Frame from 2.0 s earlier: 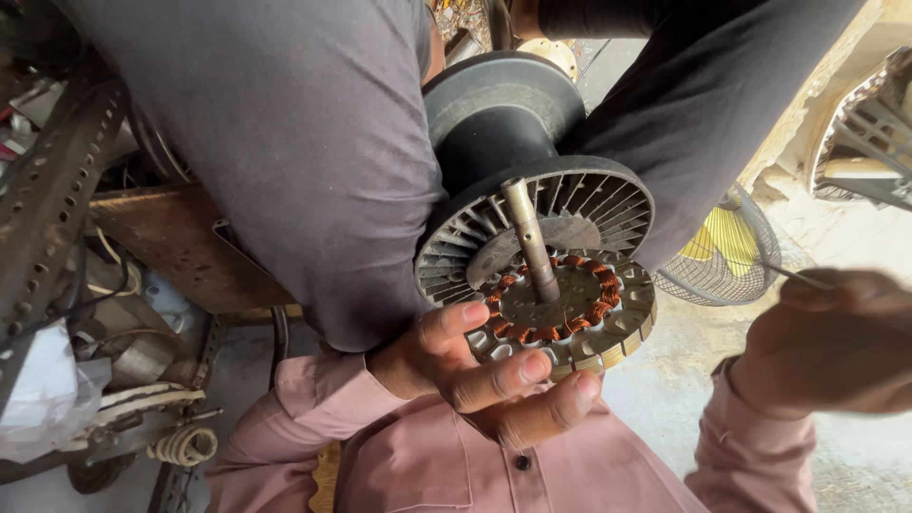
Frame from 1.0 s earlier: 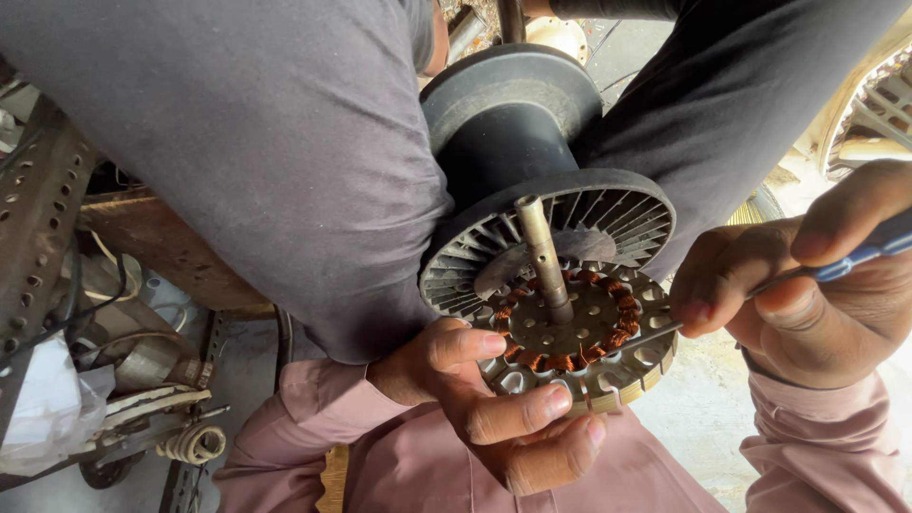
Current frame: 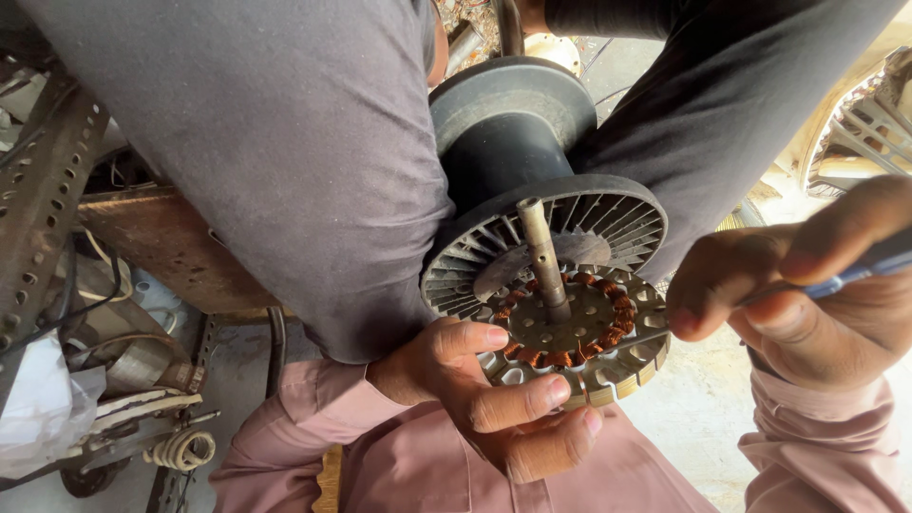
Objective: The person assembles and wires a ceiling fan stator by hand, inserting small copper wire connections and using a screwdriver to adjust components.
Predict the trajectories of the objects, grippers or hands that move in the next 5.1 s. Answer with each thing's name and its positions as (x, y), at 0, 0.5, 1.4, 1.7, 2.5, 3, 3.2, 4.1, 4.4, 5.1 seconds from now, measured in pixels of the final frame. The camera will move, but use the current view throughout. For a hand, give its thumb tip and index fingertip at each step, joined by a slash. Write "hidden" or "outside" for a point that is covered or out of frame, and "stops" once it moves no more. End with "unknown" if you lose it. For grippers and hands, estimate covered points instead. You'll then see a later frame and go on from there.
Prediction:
round fan stator with copper coils and shaft: (564, 325) (564, 325) (583, 352) (600, 358) (577, 371) (546, 327) (548, 352) (570, 354) stops
blue-handled screwdriver: (805, 291) (731, 218) (716, 185) (887, 279) (641, 268) (615, 288) (623, 292) stops
left hand: (577, 388)/(581, 412) (576, 395)/(581, 412) (575, 454)/(564, 361) (609, 414)/(604, 380) (573, 437)/(566, 393) (565, 387)/(533, 337) (527, 414)/(491, 369) (524, 384)/(517, 372) (528, 395)/(523, 386) (517, 403)/(514, 408)
right hand: (783, 298)/(805, 248) (711, 234)/(717, 205) (761, 193)/(768, 81) (862, 274)/outside (637, 287)/(690, 266) (604, 317)/(641, 299) (597, 337)/(614, 336) (553, 354)/(560, 352) (539, 377)/(543, 383) (538, 464)/(548, 468)

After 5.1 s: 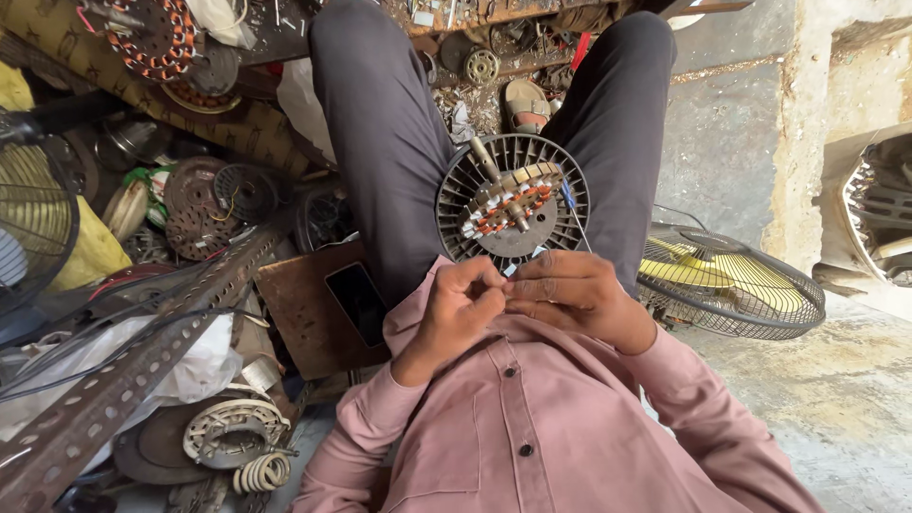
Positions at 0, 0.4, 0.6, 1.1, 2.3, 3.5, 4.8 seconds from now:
round fan stator with copper coils and shaft: (512, 202) (513, 187) (509, 182) (503, 193) (518, 208) (518, 208) (504, 182)
left hand: (503, 286)/(502, 291) (482, 197)/(480, 149) (484, 190)/(483, 144) (499, 200)/(457, 149) (501, 276)/(500, 275) (516, 301)/(514, 308) (501, 182)/(457, 119)
right hand: (517, 306)/(515, 288) (515, 197)/(533, 191) (501, 199)/(525, 182) (522, 197)/(520, 179) (550, 258)/(545, 250) (526, 317)/(532, 303) (511, 173)/(545, 141)

